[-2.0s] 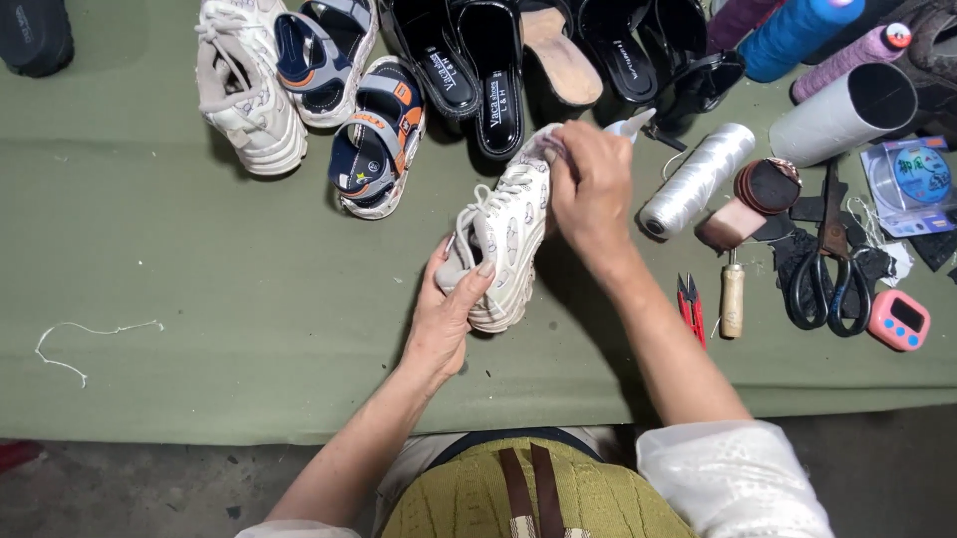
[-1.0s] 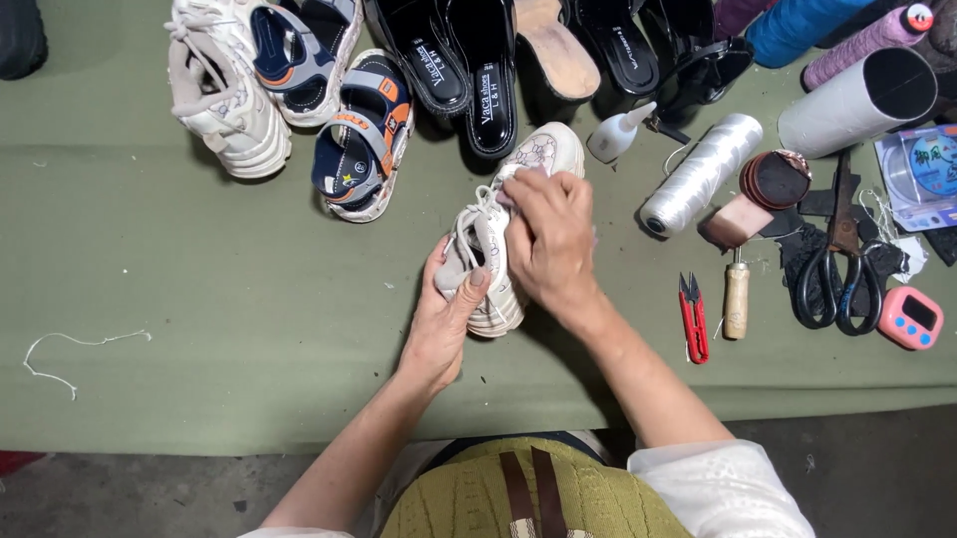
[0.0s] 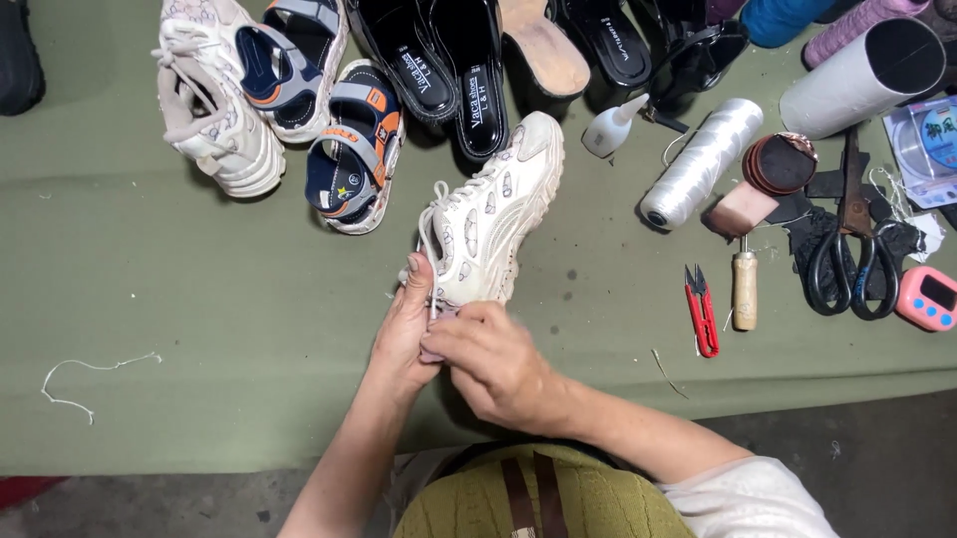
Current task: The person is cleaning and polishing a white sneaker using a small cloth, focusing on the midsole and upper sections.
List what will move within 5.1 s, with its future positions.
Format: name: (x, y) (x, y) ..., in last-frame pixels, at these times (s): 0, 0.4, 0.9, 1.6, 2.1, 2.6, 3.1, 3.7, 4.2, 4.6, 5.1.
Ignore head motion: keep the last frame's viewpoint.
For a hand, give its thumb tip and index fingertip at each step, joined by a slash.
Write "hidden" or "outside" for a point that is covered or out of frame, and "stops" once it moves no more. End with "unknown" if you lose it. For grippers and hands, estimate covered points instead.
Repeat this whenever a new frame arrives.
white sneaker: (490, 214) (484, 229) (491, 215) (492, 217) (484, 233) (496, 232) (503, 238) (520, 254) (519, 261) (516, 265) (505, 273)
small purple cloth: (438, 338) (522, 158) (464, 343) (492, 286) (521, 165) (591, 208) (547, 307) (580, 265) (567, 187) (538, 241) (558, 175)
left hand: (416, 253)/(437, 240) (420, 246)/(449, 229) (415, 248)/(455, 238) (416, 248)/(456, 236) (428, 252)/(455, 237) (469, 315)/(423, 249) (489, 317)/(455, 262) (523, 328)/(519, 304) (528, 331)/(528, 312) (528, 335)/(530, 314) (524, 368)/(422, 286)
right hand: (459, 341)/(422, 335) (536, 171)/(512, 155) (490, 328)/(457, 326) (502, 299)/(475, 295) (529, 169)/(511, 167) (607, 201)/(594, 171) (546, 262)/(522, 246) (593, 222)/(566, 206) (579, 195)/(559, 178) (563, 244)/(525, 247) (575, 192)/(559, 170)

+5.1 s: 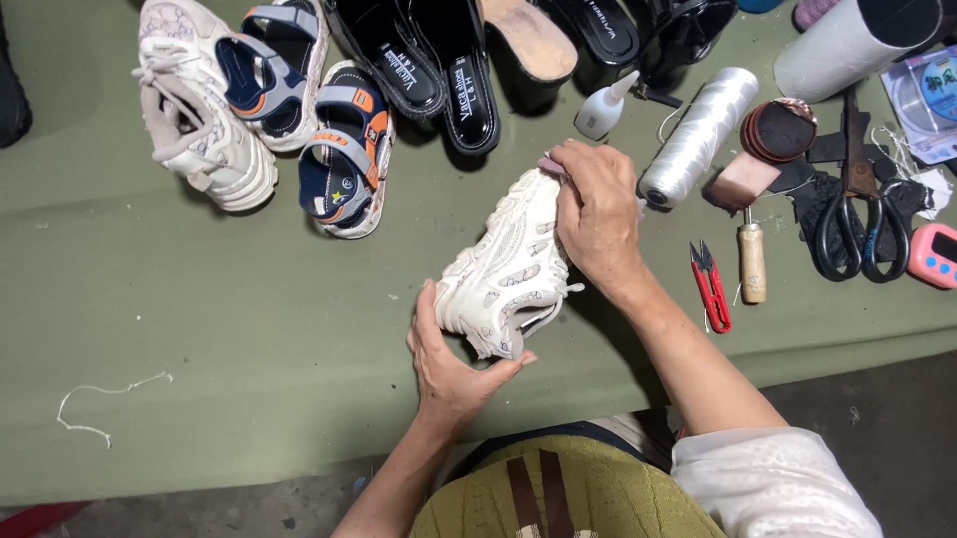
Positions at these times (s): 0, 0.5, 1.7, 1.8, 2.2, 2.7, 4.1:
white sneaker: (505, 266) (533, 266) (533, 260) (534, 254) (522, 252) (522, 248) (501, 224)
small purple cloth: (550, 163) (521, 275) (551, 326) (547, 315) (569, 284) (581, 217) (560, 195)
left hand: (531, 359)/(423, 285) (499, 341)/(459, 284) (484, 328)/(442, 280) (485, 333)/(442, 277) (506, 331)/(433, 271) (520, 336)/(429, 265) (504, 310)/(404, 254)
right hand: (569, 179)/(550, 158) (543, 289)/(503, 293) (478, 341)/(461, 325) (512, 322)/(487, 308) (538, 281)/(519, 264) (591, 224)/(568, 207) (569, 212)/(555, 186)

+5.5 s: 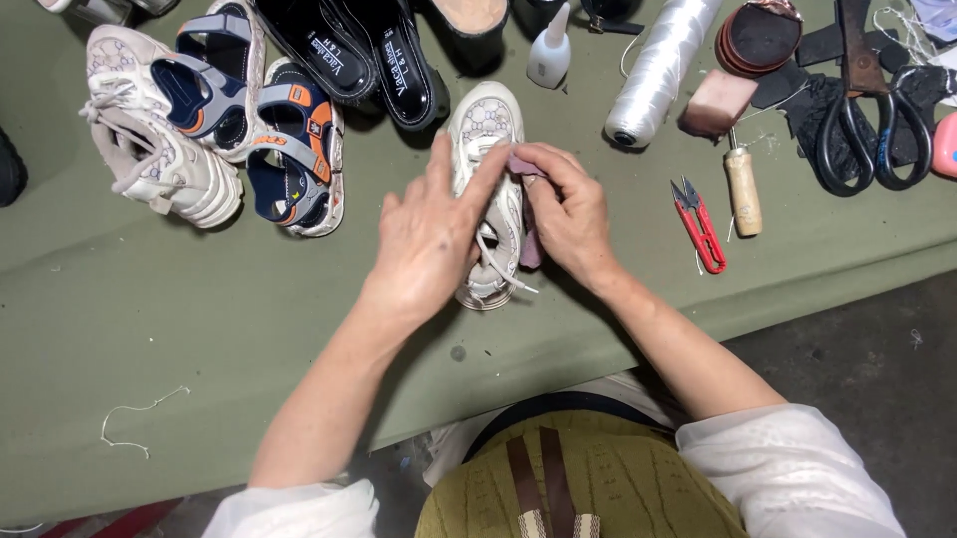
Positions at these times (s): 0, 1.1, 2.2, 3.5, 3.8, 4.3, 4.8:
white sneaker: (487, 197) (462, 200) (462, 198) (452, 222) (449, 217) (454, 201) (457, 219)
small purple cloth: (528, 202) (466, 163) (513, 297) (459, 169) (460, 254) (432, 287) (441, 203)
left hand: (457, 238)/(501, 149) (440, 218)/(427, 185) (435, 217)/(417, 184) (429, 232)/(417, 187) (439, 228)/(418, 191) (437, 222)/(420, 189) (431, 238)/(423, 186)
right hand: (536, 179)/(519, 149) (481, 179)/(446, 171) (485, 320)/(461, 318) (477, 131)/(443, 100) (465, 272)/(449, 228) (419, 315)/(421, 309) (446, 213)/(441, 200)

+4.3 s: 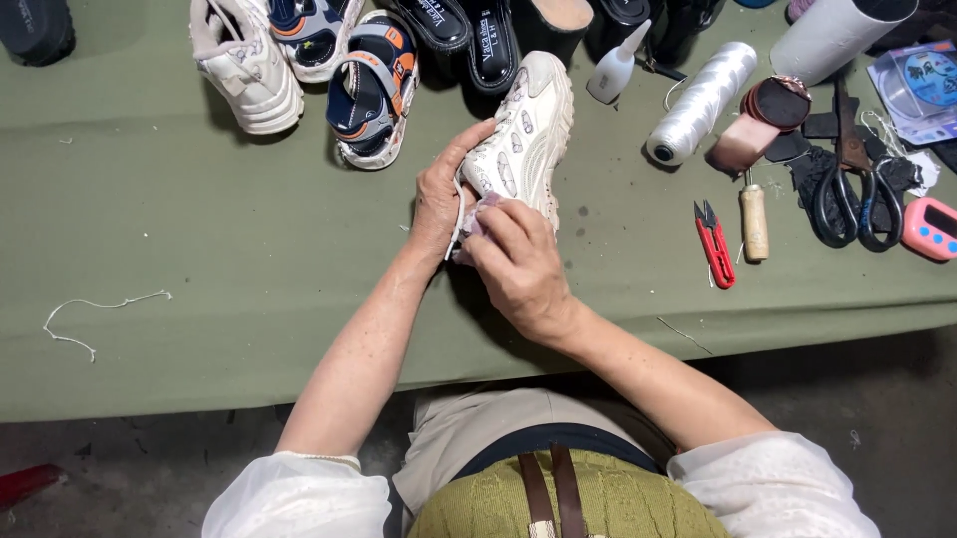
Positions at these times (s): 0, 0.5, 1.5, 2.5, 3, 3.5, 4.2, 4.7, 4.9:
white sneaker: (516, 154) (515, 170) (557, 162) (562, 172) (536, 120) (522, 151) (521, 147) (523, 134) (526, 140)
small purple cloth: (481, 221) (522, 132) (544, 262) (599, 179) (522, 179) (541, 113) (542, 152) (503, 204) (532, 241)
left hand: (492, 173)/(492, 131) (482, 187)/(495, 129) (531, 167)/(502, 164) (540, 173)/(578, 136) (489, 149)/(500, 111) (483, 144)/(487, 116) (472, 172)/(490, 108) (474, 164)/(495, 117) (469, 169)/(496, 116)
right hand: (460, 247)/(465, 240) (522, 144)/(525, 128) (542, 257)/(547, 238) (596, 164)/(603, 145) (520, 187)/(515, 171) (537, 117)/(538, 107) (546, 152)/(542, 148) (493, 217)/(492, 201) (513, 248)/(510, 238)

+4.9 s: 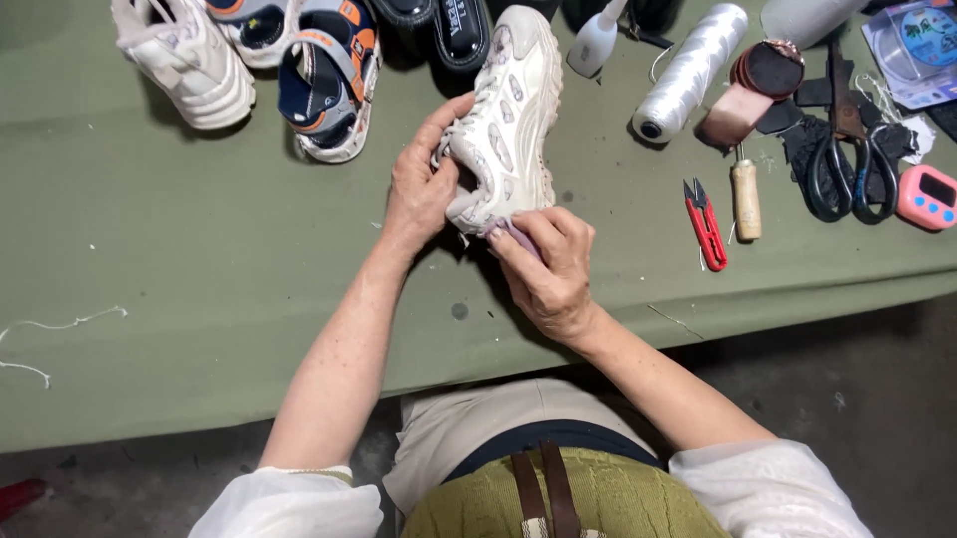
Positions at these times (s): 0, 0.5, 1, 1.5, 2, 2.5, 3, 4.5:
white sneaker: (505, 127) (503, 133) (504, 142) (514, 131) (539, 127) (523, 187) (490, 161) (389, 123)
small purple cloth: (516, 239) (513, 162) (555, 84) (576, 288) (600, 208) (621, 224) (513, 241) (440, 214)
left hand: (445, 161)/(471, 102) (452, 167)/(473, 104) (450, 158)/(467, 101) (463, 149)/(462, 99) (490, 181)/(479, 105) (517, 220)/(547, 208) (441, 135)/(523, 137) (333, 118)/(433, 87)
right hand: (497, 247)/(492, 237) (504, 170)/(499, 158) (540, 82)/(541, 67) (583, 237)/(581, 224) (570, 181)/(560, 134) (579, 218)/(618, 143) (495, 283)/(510, 222) (427, 239)/(421, 219)

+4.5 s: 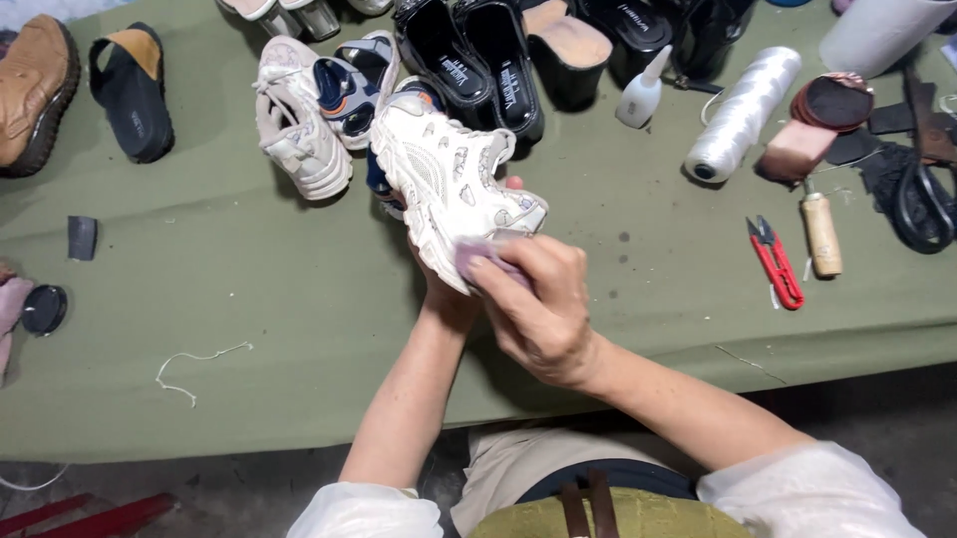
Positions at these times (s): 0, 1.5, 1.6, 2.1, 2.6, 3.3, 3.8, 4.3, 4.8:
white sneaker: (452, 187) (491, 193) (488, 193) (504, 190) (525, 204) (557, 232) (572, 247) (499, 210) (521, 224)
small purple cloth: (490, 260) (582, 273) (605, 259) (579, 268) (567, 244) (566, 188) (623, 127) (572, 217) (553, 142)
left hand: (408, 187)/(488, 155) (433, 188)/(477, 156) (435, 188)/(482, 155) (502, 203)/(529, 177) (485, 198)/(568, 189) (521, 242)/(519, 197) (517, 259)/(578, 213) (421, 210)/(509, 156) (450, 197)/(544, 164)
right hand: (480, 282)/(474, 265) (590, 287)/(586, 270) (596, 272)/(600, 248) (566, 275)/(565, 256) (548, 258)/(546, 245) (541, 210)/(548, 192) (603, 89)/(603, 89) (556, 208)/(550, 196) (552, 152)/(548, 136)

